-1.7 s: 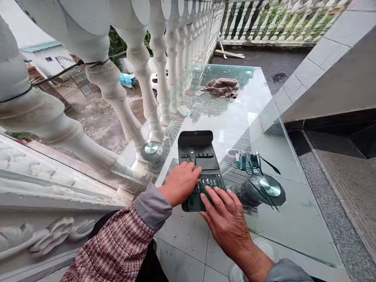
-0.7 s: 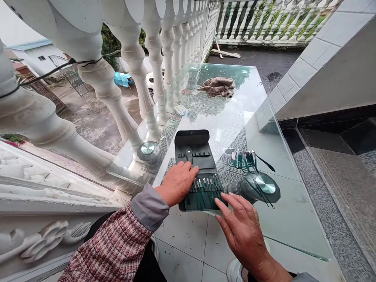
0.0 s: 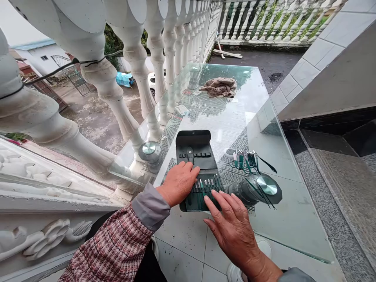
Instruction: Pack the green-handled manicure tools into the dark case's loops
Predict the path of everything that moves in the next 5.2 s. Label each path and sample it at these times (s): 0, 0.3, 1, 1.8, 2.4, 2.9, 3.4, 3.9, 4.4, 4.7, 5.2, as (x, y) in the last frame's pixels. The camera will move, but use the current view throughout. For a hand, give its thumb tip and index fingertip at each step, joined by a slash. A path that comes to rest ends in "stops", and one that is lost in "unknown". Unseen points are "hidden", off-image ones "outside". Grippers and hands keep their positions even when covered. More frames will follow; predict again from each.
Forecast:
slim green manicure tool: (254, 187) (254, 187) (254, 187) (254, 187) (254, 187) (254, 187) (254, 187) (247, 194) (241, 201) (237, 204) (229, 221)
left hand: (194, 180)/(196, 173) (195, 180)/(196, 173) (195, 179)/(196, 173) (195, 179)/(196, 173) (196, 180)/(194, 175) (196, 181)/(195, 174) (196, 180)/(194, 174) (194, 179)/(194, 173) (194, 175)/(195, 172) (192, 171)/(193, 170) (192, 171)/(194, 170)
right hand: (208, 216)/(205, 199) (205, 217)/(201, 201) (231, 210)/(226, 201) (221, 214)/(217, 201) (224, 189)/(214, 175) (225, 188)/(216, 174) (225, 192)/(216, 178) (238, 191)/(233, 175) (249, 190)/(247, 184) (242, 209)/(242, 198) (241, 229)/(238, 224)

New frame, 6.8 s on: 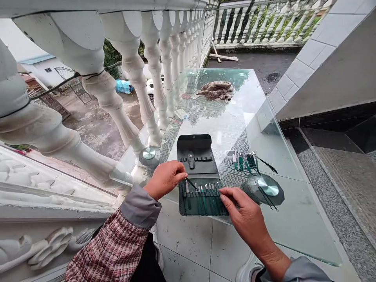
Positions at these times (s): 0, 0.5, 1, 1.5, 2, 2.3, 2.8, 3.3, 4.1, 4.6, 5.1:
slim green manicure tool: (190, 183) (189, 181) (188, 183) (193, 190) (191, 190) (191, 191) (191, 195) (195, 200) stops
thin green manicure pick: (269, 198) (269, 198) (269, 198) (269, 198) (269, 198) (269, 198) (269, 198) hidden hidden (233, 181) (216, 184)
left hand: (186, 174)/(183, 178) (186, 170)/(185, 176) (187, 171)/(185, 176) (192, 180)/(189, 182) (190, 176)/(190, 179) (189, 178)/(190, 181) (191, 182)/(190, 185) (191, 173)/(190, 177) (194, 177)/(194, 179) (196, 180)/(195, 181) (194, 182)/(191, 183)
right hand: (224, 196)/(219, 193) (220, 197)/(217, 196) (218, 199)/(214, 197) (215, 197)/(211, 195) (215, 197)/(210, 195) (215, 197)/(210, 194) (216, 197)/(210, 194) (253, 188)/(250, 186) (258, 189)/(258, 194) (231, 181)/(229, 176) (214, 174)/(217, 179)

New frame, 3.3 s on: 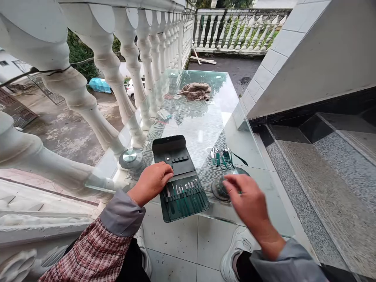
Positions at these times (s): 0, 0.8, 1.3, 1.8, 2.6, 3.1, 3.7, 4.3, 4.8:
thin green manicure pick: hidden hidden (209, 177) (194, 182) (183, 188) (187, 200) stops
left hand: (171, 174)/(171, 177) (175, 177)/(174, 179) (176, 180)/(175, 181) (174, 182)/(172, 183) (172, 186)/(170, 184) stops
right hand: (226, 182)/(224, 180) (231, 182)/(231, 186) (207, 178)/(206, 173) (192, 173)/(196, 177) (182, 176)/(181, 174) (185, 187)/(178, 176) (187, 180)/(179, 183) (196, 188)/(188, 192) (204, 210)/(189, 204)

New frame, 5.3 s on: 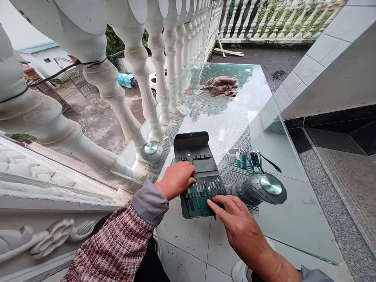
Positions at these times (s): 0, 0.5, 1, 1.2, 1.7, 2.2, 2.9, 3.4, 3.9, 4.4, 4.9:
thin green manicure pick: (264, 195) (264, 195) (264, 195) (264, 195) (264, 195) (264, 195) (256, 195) (219, 188) (192, 180) (187, 184) (189, 189)
left hand: (194, 182)/(191, 178) (194, 181)/(191, 178) (194, 181)/(191, 178) (194, 181)/(191, 178) (194, 181)/(191, 178) (194, 180)/(191, 178) (194, 178)/(191, 178) (212, 186)/(207, 181) (190, 172)/(188, 176) (185, 175)/(182, 179) (188, 178)/(184, 179)
right hand: (225, 212)/(207, 201) (227, 213)/(212, 197) (221, 215)/(218, 199) (220, 215)/(217, 199) (217, 216)/(216, 200) (221, 212)/(218, 199) (257, 196)/(259, 203) (230, 189)/(228, 194) (219, 184)/(217, 178) (218, 190)/(216, 179) (213, 190)/(209, 181)

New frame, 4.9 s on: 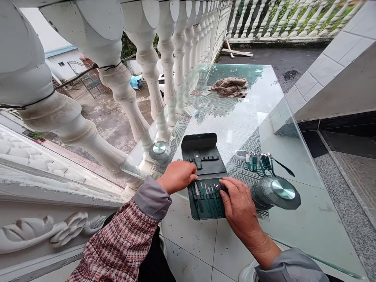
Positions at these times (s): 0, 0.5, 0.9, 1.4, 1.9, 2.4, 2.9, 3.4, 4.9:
thin green manicure pick: (198, 189) (198, 191) (198, 194) (197, 191) (197, 193) (199, 195) (198, 195) (199, 197) hidden
left hand: (196, 178)/(193, 179) (198, 182)/(194, 181) (200, 188)/(196, 182) (193, 176)/(194, 180) (194, 181)/(194, 184) (196, 184)/(195, 187) (193, 180)/(193, 184) (195, 182)/(194, 187) (187, 166)/(192, 164)
right hand: (223, 191)/(219, 181) (221, 190)/(216, 180) (220, 190)/(216, 180) (220, 190)/(217, 181) (221, 190)/(217, 181) (220, 190)/(216, 180) (220, 190)/(217, 181) (220, 191)/(217, 181) (289, 150)/(289, 149)

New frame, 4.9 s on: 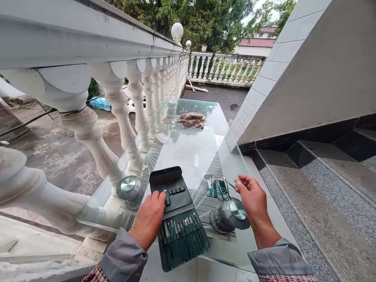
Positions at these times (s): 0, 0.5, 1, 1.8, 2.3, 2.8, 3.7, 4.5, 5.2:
dark manicure case: (177, 215) (184, 213) (187, 213) (186, 215) (187, 218) (187, 219) (186, 221) (189, 220) (189, 221)
green and silver nail clipper: (214, 187) (214, 187) (215, 188) (212, 185) (186, 192) (183, 194) (177, 199) hidden hidden
left hand: (158, 205)/(163, 201) (163, 205)/(169, 205) (165, 203)/(171, 204) (174, 206)/(178, 189) (175, 207)/(182, 206) (174, 213)/(181, 213) (175, 201)/(178, 204) (176, 204)/(180, 201) (166, 195)/(172, 190)
right hand: (236, 179)/(237, 177) (226, 178)/(226, 177) (216, 181)/(217, 180) (210, 178)/(211, 172) (185, 183)/(185, 180) (185, 183)/(187, 181) (179, 189)/(175, 194) (212, 185)/(208, 180) (211, 191)/(214, 192)

